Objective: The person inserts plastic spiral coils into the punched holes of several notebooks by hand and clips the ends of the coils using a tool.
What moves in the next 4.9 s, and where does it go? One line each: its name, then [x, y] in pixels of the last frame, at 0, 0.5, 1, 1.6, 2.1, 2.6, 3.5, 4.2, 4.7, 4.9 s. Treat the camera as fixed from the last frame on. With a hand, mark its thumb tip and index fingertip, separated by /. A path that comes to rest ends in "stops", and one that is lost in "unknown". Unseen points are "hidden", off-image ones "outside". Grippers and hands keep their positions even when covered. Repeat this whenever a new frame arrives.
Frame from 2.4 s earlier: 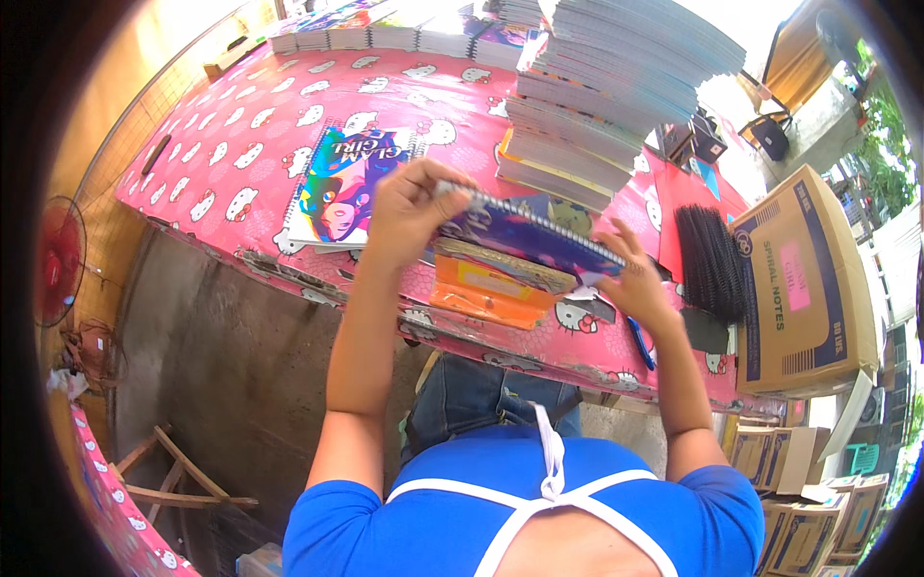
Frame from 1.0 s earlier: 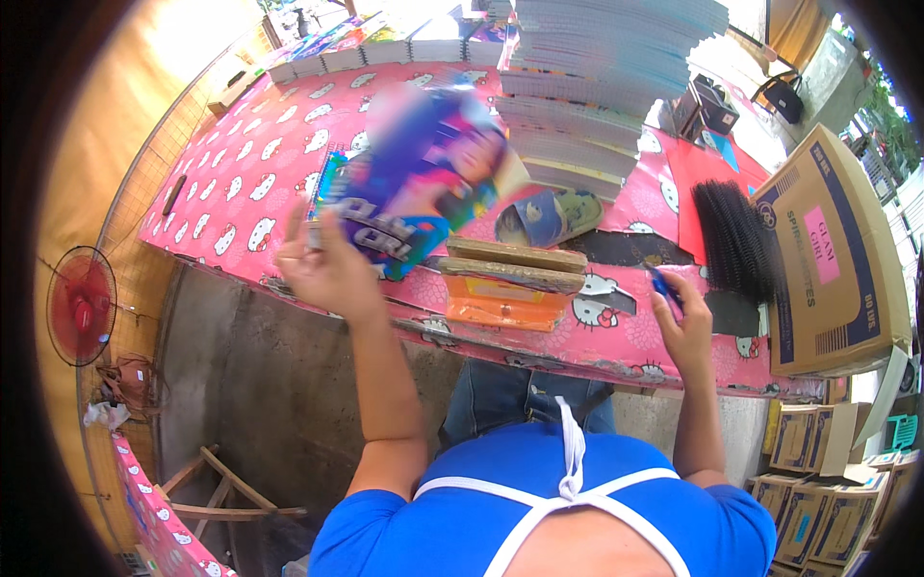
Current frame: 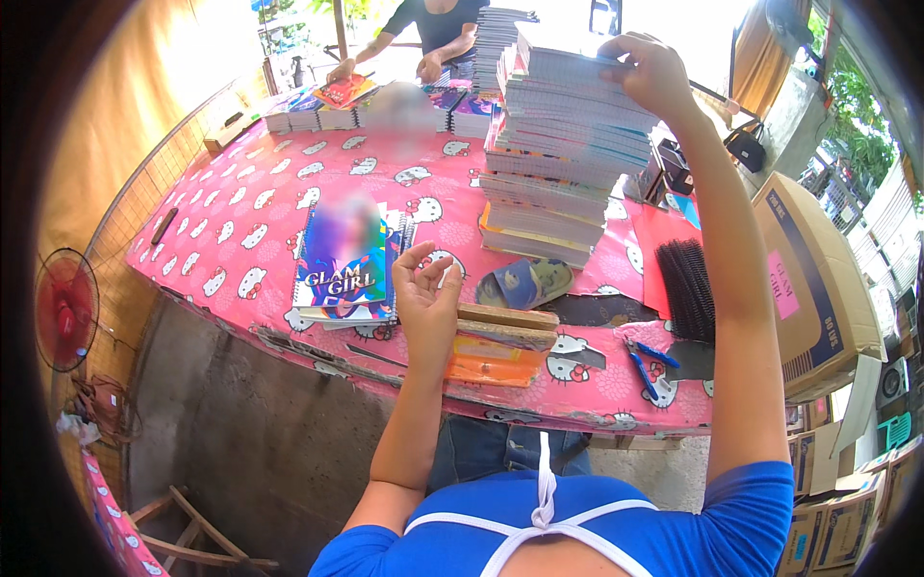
Glam Girl spiral notebook: [570, 52] [545, 185] [536, 295] [505, 317] [505, 313] [502, 312] [495, 321] [503, 322] [506, 316] [507, 315]
blue camouflage slipper: [524, 284] [524, 284] [524, 284] [524, 284] [524, 284] [524, 284] [524, 284] [544, 291] [601, 301] [633, 291]
black plastic spiral coil: hidden hidden hidden hidden [665, 273] [632, 325] [604, 337] [607, 344] [599, 337] [595, 333]
left hand: [456, 269]/[428, 246] [432, 217]/[459, 205] [476, 280]/[468, 241] [424, 272]/[402, 254] [448, 273]/[428, 255] [575, 336]/[573, 301] [563, 343]/[558, 328] [564, 344]/[553, 323] [560, 335]/[548, 318] [562, 337]/[549, 313]
right hand: [605, 68]/[602, 52] [582, 242]/[561, 225] [581, 334]/[587, 316] [660, 260]/[667, 257] [654, 258]/[657, 250] [611, 338]/[615, 317] [594, 339]/[592, 324] [571, 309]/[575, 281] [604, 315]/[599, 295] [603, 316]/[601, 291]

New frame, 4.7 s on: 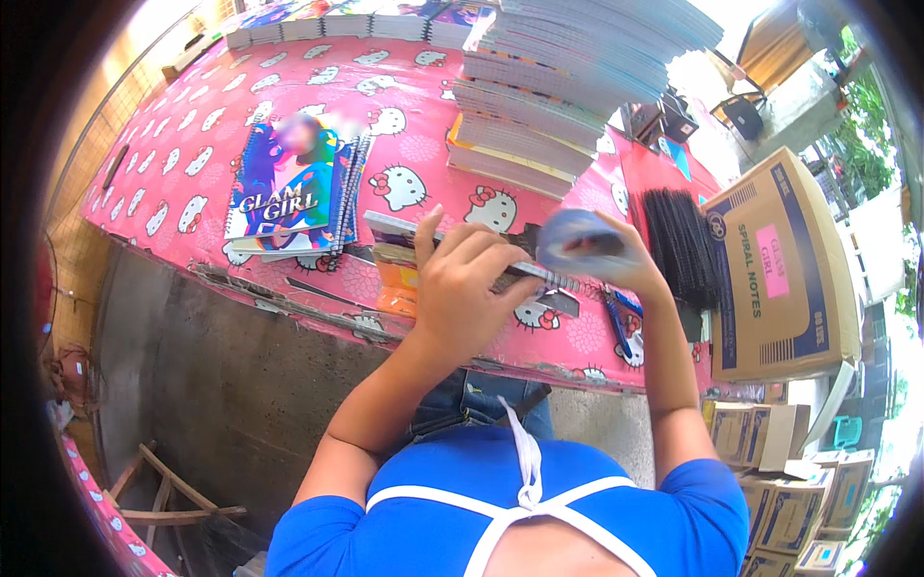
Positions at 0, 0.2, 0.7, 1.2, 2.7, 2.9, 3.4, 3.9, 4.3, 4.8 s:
Glam Girl spiral notebook: [469, 252] [471, 252] [473, 257] [471, 247] [426, 239] [428, 237] [405, 182] [294, 187] stops
blue camouflage slipper: [585, 245] [631, 243] [543, 217] [465, 194] [555, 222] [555, 222] [555, 222] [523, 222] [633, 210] [610, 202]
blue-handled cutting pliers: [621, 319] [621, 319] [621, 319] hidden [572, 337] [569, 336] [630, 311] [665, 340] stops
orange and cardboard notebook holder: [399, 281] [399, 281] [399, 281] [399, 281] [399, 281] [399, 281] [399, 281] [399, 281] [399, 281] [449, 277]
black plastic spiral coil: [580, 290] [577, 285] [552, 269] [502, 247] [499, 246] [502, 247] [410, 159] hidden hidden hidden
left hand: [533, 282]/[521, 260] [536, 284]/[523, 254] [484, 269]/[459, 241] [439, 244]/[404, 209] [477, 308]/[475, 298] [468, 309]/[472, 303] [324, 184]/[298, 181] [334, 68]/[318, 22] [330, 140]/[308, 123] [258, 136]/[229, 141]
right hand: [583, 260]/[579, 236] [585, 263]/[585, 234] [538, 246]/[536, 217] [494, 223]/[484, 176] [529, 354]/[542, 316] [511, 359]/[517, 319] [582, 331]/[599, 310] [544, 259]/[548, 243] [617, 236]/[631, 240] [491, 281]/[482, 236]

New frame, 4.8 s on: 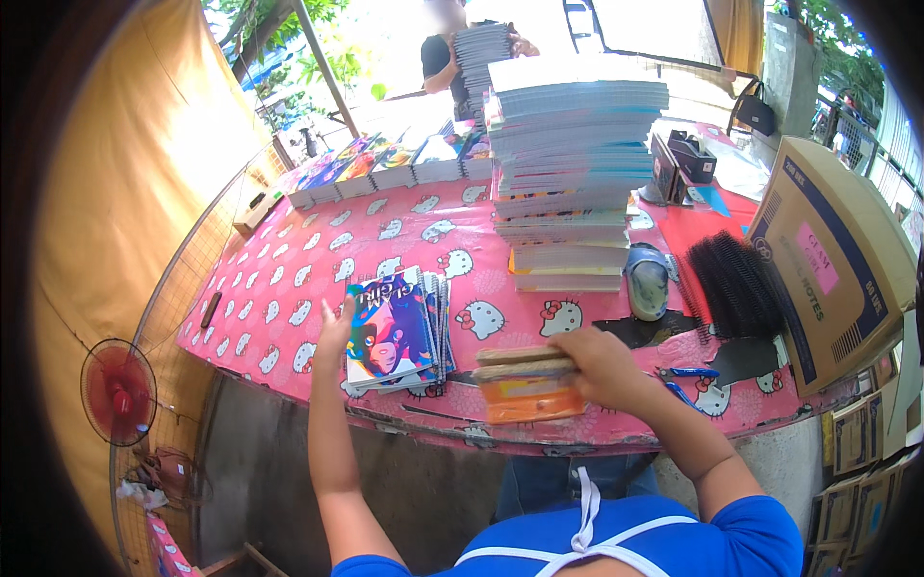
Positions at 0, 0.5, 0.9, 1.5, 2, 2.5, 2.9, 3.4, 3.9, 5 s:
stack of bound spiral notebooks: [397, 335] [395, 336] [422, 338] [492, 347] [659, 390] [652, 399] [662, 393] [653, 389] [658, 394] [641, 399]
orange and cardboard notebook holder: [528, 384] [589, 306] stops
left hand: [350, 294]/[324, 298] [346, 301]/[369, 310] [378, 315]/[395, 321] [474, 409]/[450, 340] [596, 411]/[634, 373] [596, 408]/[616, 386] [605, 404]/[637, 355] [602, 403]/[640, 342] [597, 400]/[636, 334] [586, 408]/[619, 365]
right hand: [569, 378]/[552, 344] [462, 334]/[474, 325] [434, 296]/[429, 321] [546, 396]/[557, 336] [620, 474]/[686, 428] [611, 476]/[687, 437] [625, 476]/[705, 435] [630, 465]/[732, 424] [627, 499]/[746, 418] [604, 477]/[650, 435]

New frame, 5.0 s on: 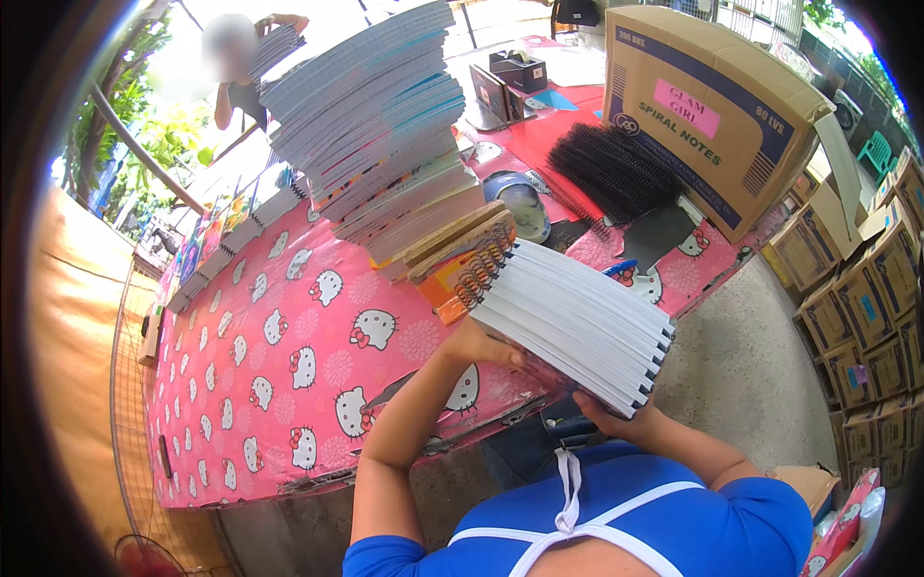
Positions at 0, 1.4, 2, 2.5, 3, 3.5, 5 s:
Glam Girl spiral notebook: hidden hidden hidden [316, 47] [317, 63] [362, 275] [437, 339]
stack of bound spiral notebooks: [567, 327] [280, 399] stops
orange and cardboard notebook holder: [455, 263] [455, 263] [446, 303] [446, 324] [461, 333] [421, 389] [421, 389]
left hand: [516, 364]/[528, 304] [271, 383]/[280, 384] [268, 359]/[232, 330] [465, 319]/[408, 270] [462, 334]/[450, 296] [324, 304]/[320, 285] [502, 306]/[479, 278]
right hand: [578, 413]/[599, 353] [289, 383]/[303, 380] [483, 281]/[464, 253] [356, 43]/[342, 19] [352, 52]/[343, 58] [457, 279]/[418, 268] [552, 188]/[555, 179]

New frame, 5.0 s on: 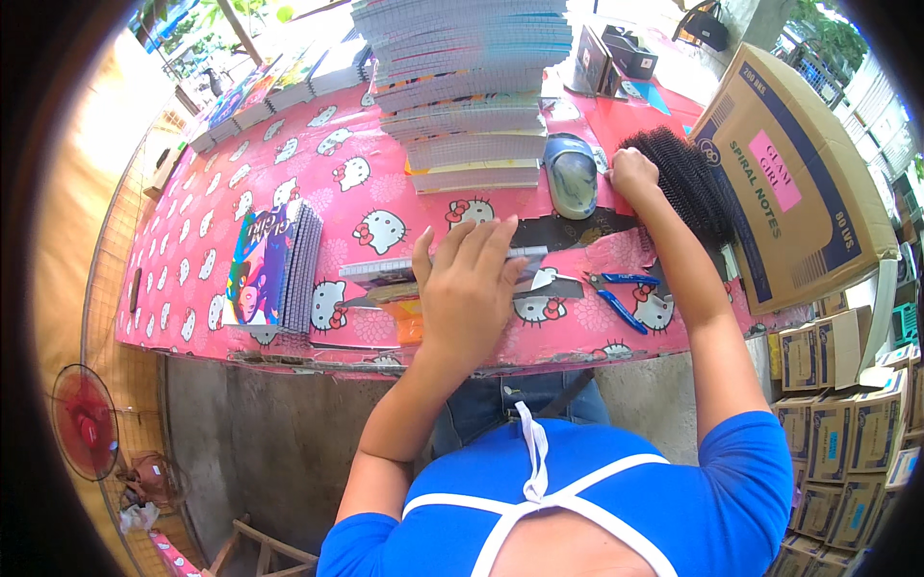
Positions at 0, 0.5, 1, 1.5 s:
black plastic spiral coil: [624, 173] [592, 245] [581, 250] [577, 277]
left hand: [518, 263]/[508, 227] [523, 260]/[511, 250] [522, 259]/[507, 240] [527, 289]/[512, 263]
right hand: [612, 173]/[619, 167] [573, 251]/[563, 229] [556, 254]/[552, 230] [545, 182]/[578, 179]

